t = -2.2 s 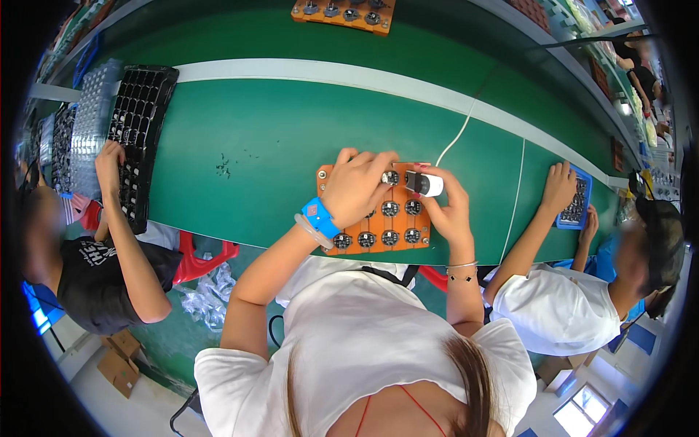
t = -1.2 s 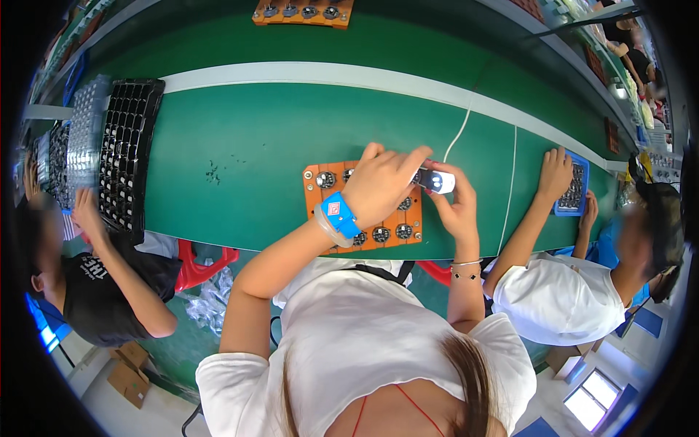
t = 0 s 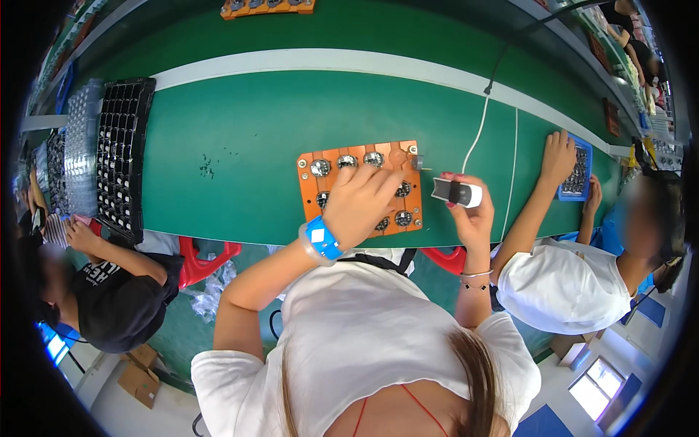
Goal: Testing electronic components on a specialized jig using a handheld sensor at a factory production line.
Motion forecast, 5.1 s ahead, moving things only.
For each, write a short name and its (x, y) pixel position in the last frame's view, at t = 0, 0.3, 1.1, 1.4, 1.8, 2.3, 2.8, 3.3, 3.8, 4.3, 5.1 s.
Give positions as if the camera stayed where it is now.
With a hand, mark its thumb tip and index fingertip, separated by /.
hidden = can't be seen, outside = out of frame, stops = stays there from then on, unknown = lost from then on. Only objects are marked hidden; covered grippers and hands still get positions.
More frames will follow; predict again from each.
white and black corded handheld tester: (458, 192) (410, 207) (373, 214) (399, 209) (345, 227) (360, 245) (339, 253) (376, 240) (403, 227) (408, 232) (438, 222)
left hand: (390, 206)/(400, 177) (379, 209)/(386, 180) (350, 216)/(349, 190) (337, 219)/(335, 192) (323, 229)/(317, 200) (318, 252)/(310, 238) (319, 256)/(311, 240) (344, 248)/(341, 234) (351, 242)/(352, 223) (381, 237)/(381, 219) (410, 226)/(420, 206)
right hand: (445, 201)/(454, 178) (414, 211)/(408, 189) (380, 217)/(369, 196) (393, 219)/(389, 192) (351, 228)/(336, 209) (360, 247)/(353, 227) (342, 254)/(332, 237) (377, 246)/(369, 225) (397, 234)/(394, 213) (409, 235)/(402, 215) (436, 229)/(434, 206)

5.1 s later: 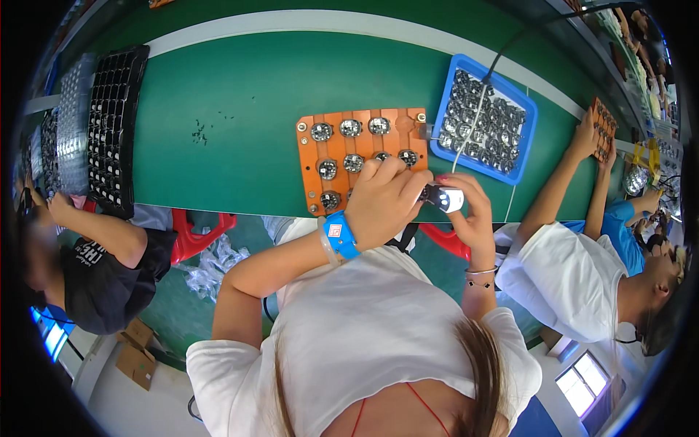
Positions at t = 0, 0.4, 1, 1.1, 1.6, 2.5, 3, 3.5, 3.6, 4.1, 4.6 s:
white and black corded handheld tester: (446, 198) (516, 158) (551, 176) (563, 175) (554, 182) (525, 135) (468, 135) (463, 109) (446, 100) (441, 102) (344, 162)
orange jig board with round components: (364, 162) (362, 153) (373, 121) (362, 70) outside outside stops
blue plastic tray of round components: (484, 120) (484, 120) (484, 120) (484, 120) (484, 120) (403, 113) (351, 158) (370, 198) (372, 204) (364, 189) (357, 182)
left hand: (414, 201)/(428, 179) (402, 204)/(415, 173) (371, 175)/(361, 124) (366, 129)/(353, 52) outside (351, 122)/(344, 118) (343, 248)/(349, 239) (293, 164)/(309, 142) (291, 170)/(307, 152) (295, 176)/(298, 165) (310, 176)/(305, 164)
right hand: (443, 206)/(442, 181) (508, 169)/(521, 151) (546, 179)/(554, 176) (560, 182)/(568, 179) (548, 187)/(564, 183) (518, 141)/(536, 133) (461, 143)/(481, 125) (460, 118)/(471, 93) (446, 110)/(453, 81) (433, 116)/(443, 92) (352, 173)/(343, 143)

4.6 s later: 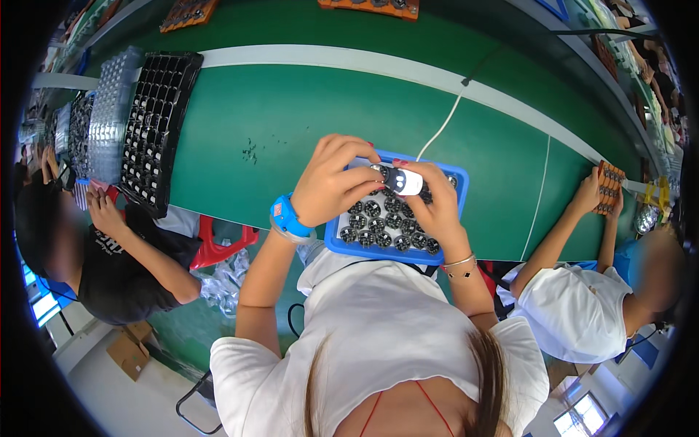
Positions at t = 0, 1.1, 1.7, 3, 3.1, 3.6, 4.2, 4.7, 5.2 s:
white and black corded handheld tester: (403, 181) (411, 176) (432, 184) (490, 176) (490, 181) (462, 178) (463, 179) (480, 187) (463, 191)
left hand: (376, 189)/(375, 178) (379, 183)/(376, 176) (402, 185)/(402, 181) (428, 178)/(426, 173) (442, 180)/(438, 174) (431, 182)/(429, 175) (438, 181)/(437, 175) (437, 185)/(433, 178) (435, 192)/(430, 186)
right hand: (407, 191)/(405, 166) (412, 186)/(415, 165) (432, 192)/(435, 171) (480, 186)/(490, 167) (486, 188)/(495, 170) (458, 186)/(466, 167) (460, 187)/(468, 168) (475, 193)/(485, 176) (459, 198)/(468, 182)

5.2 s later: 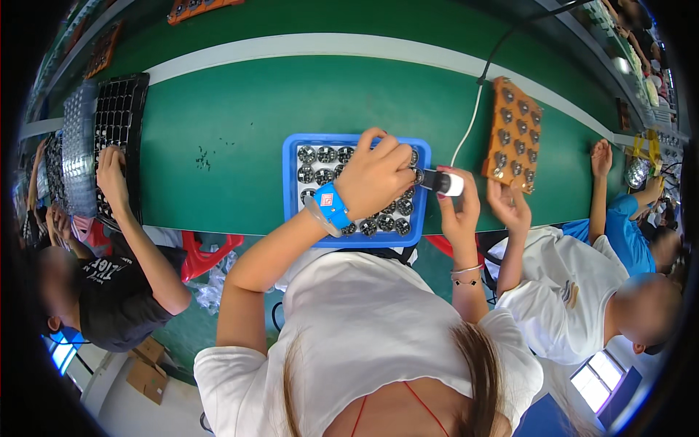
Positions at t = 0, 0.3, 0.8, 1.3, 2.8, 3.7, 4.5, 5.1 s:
white and black corded handheld tester: (441, 182) (447, 186) (423, 184) (404, 190) (395, 188) (386, 184) (336, 205) (325, 182)
left hand: (408, 188)/(401, 183) (394, 188)/(389, 183) (387, 192)/(384, 185) (371, 195)/(370, 186) (339, 199)/(338, 185) (322, 200)/(320, 186) (310, 198)/(307, 191) (297, 211)/(295, 204)
right hand: (438, 191)/(445, 171) (438, 194)/(449, 173) (422, 194)/(429, 170) (407, 198)/(408, 175) (390, 200)/(394, 173) (380, 196)/(388, 168) (337, 211)/(334, 185) (326, 203)/(324, 177)

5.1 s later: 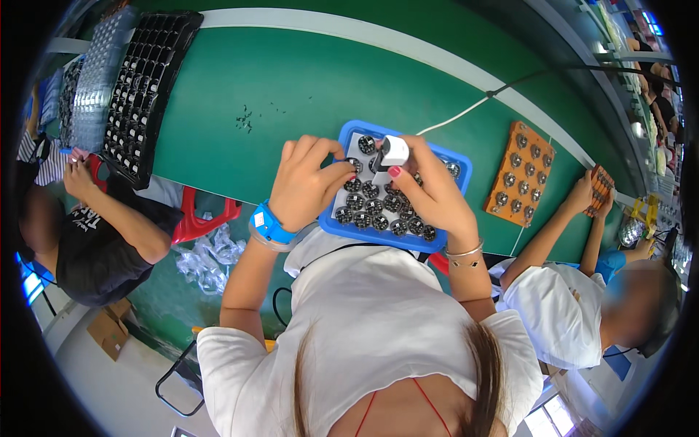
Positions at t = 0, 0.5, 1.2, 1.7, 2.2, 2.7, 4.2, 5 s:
white and black corded handheld tester: (390, 154) (420, 170) (381, 204) (419, 202) (443, 195) (419, 204) (452, 206) (477, 205)
left hand: (348, 179)/(348, 170) (356, 183)/(354, 174) (354, 204)/(355, 195) (367, 203)/(374, 193) (373, 198)/(372, 190) (390, 205)/(393, 194) (414, 203)/(417, 198) (438, 200)/(442, 189)
right hand: (387, 175)/(388, 149) (419, 183)/(425, 154) (385, 212)/(385, 189) (416, 214)/(425, 190) (438, 208)/(448, 185) (420, 212)/(426, 188) (451, 216)/(458, 195) (475, 212)/(485, 194)

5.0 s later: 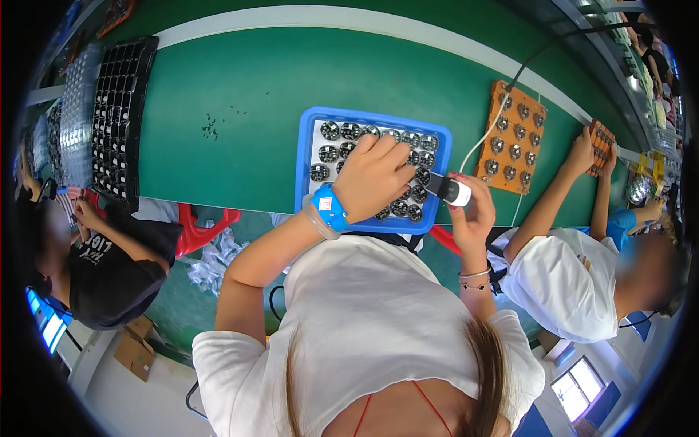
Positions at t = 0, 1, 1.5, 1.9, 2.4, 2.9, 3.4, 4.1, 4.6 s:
white and black corded handheld tester: (449, 190) (467, 191) (489, 183) (460, 174) (471, 186) (451, 209) (457, 210) (452, 215) (426, 214)
left hand: (404, 189)/(406, 177) (423, 186)/(425, 180) (431, 192)/(432, 183) (408, 168)/(410, 159) (403, 190)/(406, 178) (428, 213)/(428, 205) (407, 207)/(409, 197) (402, 212)/(405, 201) (385, 207)/(387, 198)
right hand: (447, 199)/(457, 177) (465, 202)/(476, 181) (492, 195)/(497, 175) (462, 185)/(470, 161) (469, 197)/(477, 174) (451, 219)/(460, 199) (457, 220)/(466, 199) (452, 225)/(459, 203) (427, 223)/(433, 202)

